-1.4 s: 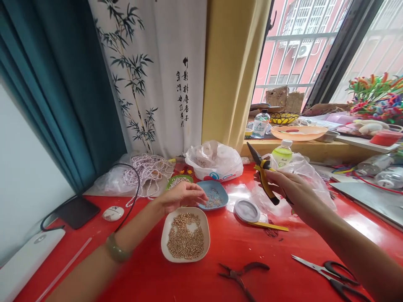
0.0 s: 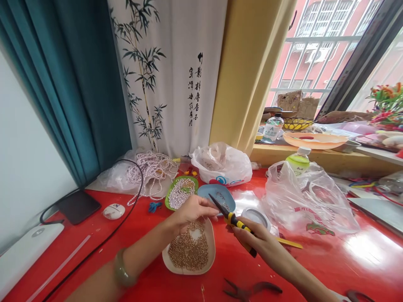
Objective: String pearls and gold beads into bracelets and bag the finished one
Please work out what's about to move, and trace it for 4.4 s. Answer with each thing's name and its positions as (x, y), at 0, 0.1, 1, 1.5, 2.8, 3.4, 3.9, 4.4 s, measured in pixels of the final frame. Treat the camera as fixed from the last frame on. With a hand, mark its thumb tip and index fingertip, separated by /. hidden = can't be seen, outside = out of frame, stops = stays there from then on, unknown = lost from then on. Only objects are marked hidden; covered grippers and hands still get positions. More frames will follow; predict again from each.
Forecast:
yellow and black pliers: (236, 221) (235, 222) (234, 222) (233, 223) hidden (269, 250) stops
clear beading thread with gold clasp: (217, 216) (217, 216) (218, 217) (218, 216) (214, 211) (225, 197) stops
left hand: (220, 212)/(219, 213) (219, 213)/(220, 213) (220, 216)/(222, 216) (220, 216)/(221, 217) (218, 210)/(215, 208) (219, 208)/(222, 214) (207, 215)/(209, 211) (204, 217)/(205, 208)
right hand: (233, 225)/(234, 236) (233, 225)/(234, 236) (231, 231)/(228, 236) (229, 235)/(230, 225) unknown

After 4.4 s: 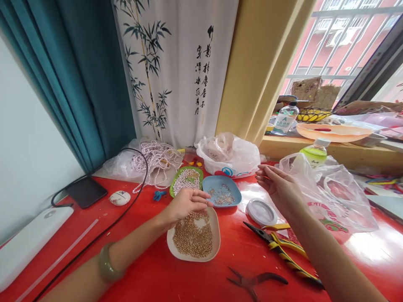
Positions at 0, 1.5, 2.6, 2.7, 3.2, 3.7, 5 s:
clear beading thread with gold clasp: (233, 187) (238, 192) (242, 198) (242, 198) (243, 199) (244, 200) (227, 184)
left hand: (210, 208)/(210, 199) (215, 218)/(219, 211) (219, 225)/(219, 220) (219, 225)/(220, 221) (220, 227)/(220, 223) (220, 229)/(220, 225) (190, 208)/(194, 210)
right hand: (263, 167)/(260, 167) (264, 174)/(261, 166) (269, 170)/(266, 164) (270, 170)/(266, 164) (270, 167)/(269, 163) (271, 167)/(269, 164) (261, 169)/(256, 163)

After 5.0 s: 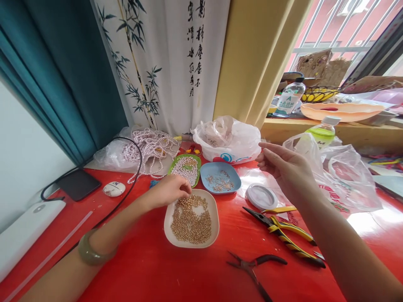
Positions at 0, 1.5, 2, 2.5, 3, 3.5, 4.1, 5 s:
clear beading thread with gold clasp: (227, 169) (189, 220) (189, 220) (198, 200) (201, 201) (198, 206) (198, 209) (198, 211)
left hand: (188, 196)/(192, 198) (186, 213)/(194, 218) (193, 200)/(195, 205) (187, 190)/(191, 193) (178, 165)/(188, 167) (174, 166)/(187, 166) (187, 159)/(194, 157) (184, 164)/(187, 165)
right hand: (264, 151)/(259, 145) (190, 231)/(185, 236) (189, 233)/(183, 237) (202, 203)/(200, 206) (204, 202)/(203, 208) (200, 207)/(199, 214) (200, 209)/(200, 217) (199, 213)/(200, 218)

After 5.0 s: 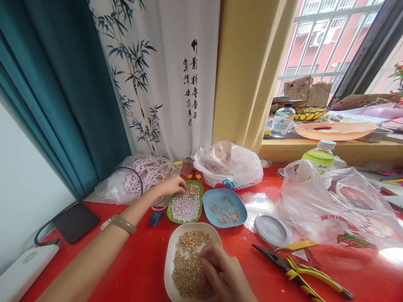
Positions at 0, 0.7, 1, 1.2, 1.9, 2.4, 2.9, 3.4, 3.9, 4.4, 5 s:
clear beading thread with gold clasp: (200, 256) (213, 228) (215, 230) (215, 230) (215, 231) (215, 230) (215, 231) (214, 230) (212, 228) (207, 219) (194, 207)
left hand: (184, 193)/(187, 193) (210, 216)/(211, 210) (211, 220)/(209, 216) (211, 222)/(211, 218) (212, 223)/(211, 219) (213, 223)/(212, 220) (212, 223)/(212, 219) (212, 225)/(211, 217) (213, 226)/(212, 224) (197, 200)/(195, 202) (169, 183)/(170, 180)
right hand: (201, 258)/(203, 265) (214, 233)/(216, 244) (215, 234)/(217, 246) (215, 233)/(218, 245) (215, 234)/(218, 246) (215, 234)/(218, 246) (215, 234)/(217, 246) (214, 233)/(218, 244) (212, 230)/(213, 240) (216, 237)/(219, 243) (221, 228)/(222, 233)

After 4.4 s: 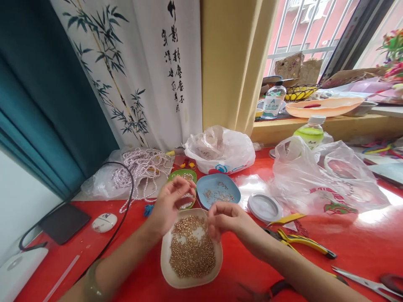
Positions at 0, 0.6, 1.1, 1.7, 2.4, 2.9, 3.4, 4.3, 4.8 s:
clear beading thread with gold clasp: (200, 204) (187, 193) (211, 203) (211, 209) (210, 211) (211, 210) (212, 211) (210, 208) (207, 209)
left hand: (189, 186)/(186, 188) (160, 173)/(160, 170) (205, 206)/(206, 203) (212, 212)/(211, 211) (210, 210)/(209, 210) (213, 211)/(206, 207) (213, 210)/(215, 208) (211, 211)/(207, 209) (207, 204)/(205, 202)
right hand: (210, 220)/(213, 225) (215, 210)/(216, 216) (216, 198)/(213, 200) (212, 204)/(211, 206) (211, 205)/(210, 209) (212, 205)/(209, 211) (213, 205)/(215, 211) (211, 204)/(211, 210) (209, 210)/(210, 224)

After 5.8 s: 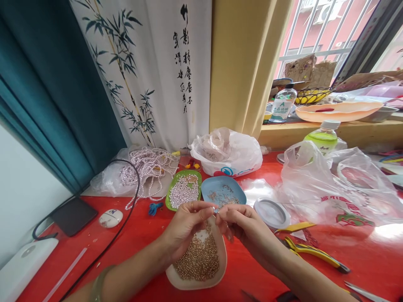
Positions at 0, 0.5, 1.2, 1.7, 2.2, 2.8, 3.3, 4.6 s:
clear beading thread with gold clasp: (216, 212) (216, 214) (216, 211) (219, 216) (234, 205) (253, 206) (258, 201) (219, 215)
pale pink pearl: (216, 211) (216, 211) (215, 210) (221, 219) (226, 228) hidden hidden hidden
left hand: (216, 210)/(214, 208) (215, 209)/(213, 212) (215, 209)/(215, 207) (223, 223)/(225, 227) (230, 232)/(225, 230) (228, 247)/(230, 249) (228, 251)/(232, 251) (208, 243)/(211, 242)
right hand: (221, 213)/(219, 226) (220, 219)/(221, 233) (219, 209)/(222, 224) (217, 207)/(221, 217) (244, 180)/(242, 186) (279, 161)/(279, 162) (292, 153)/(291, 154) (226, 195)/(230, 205)

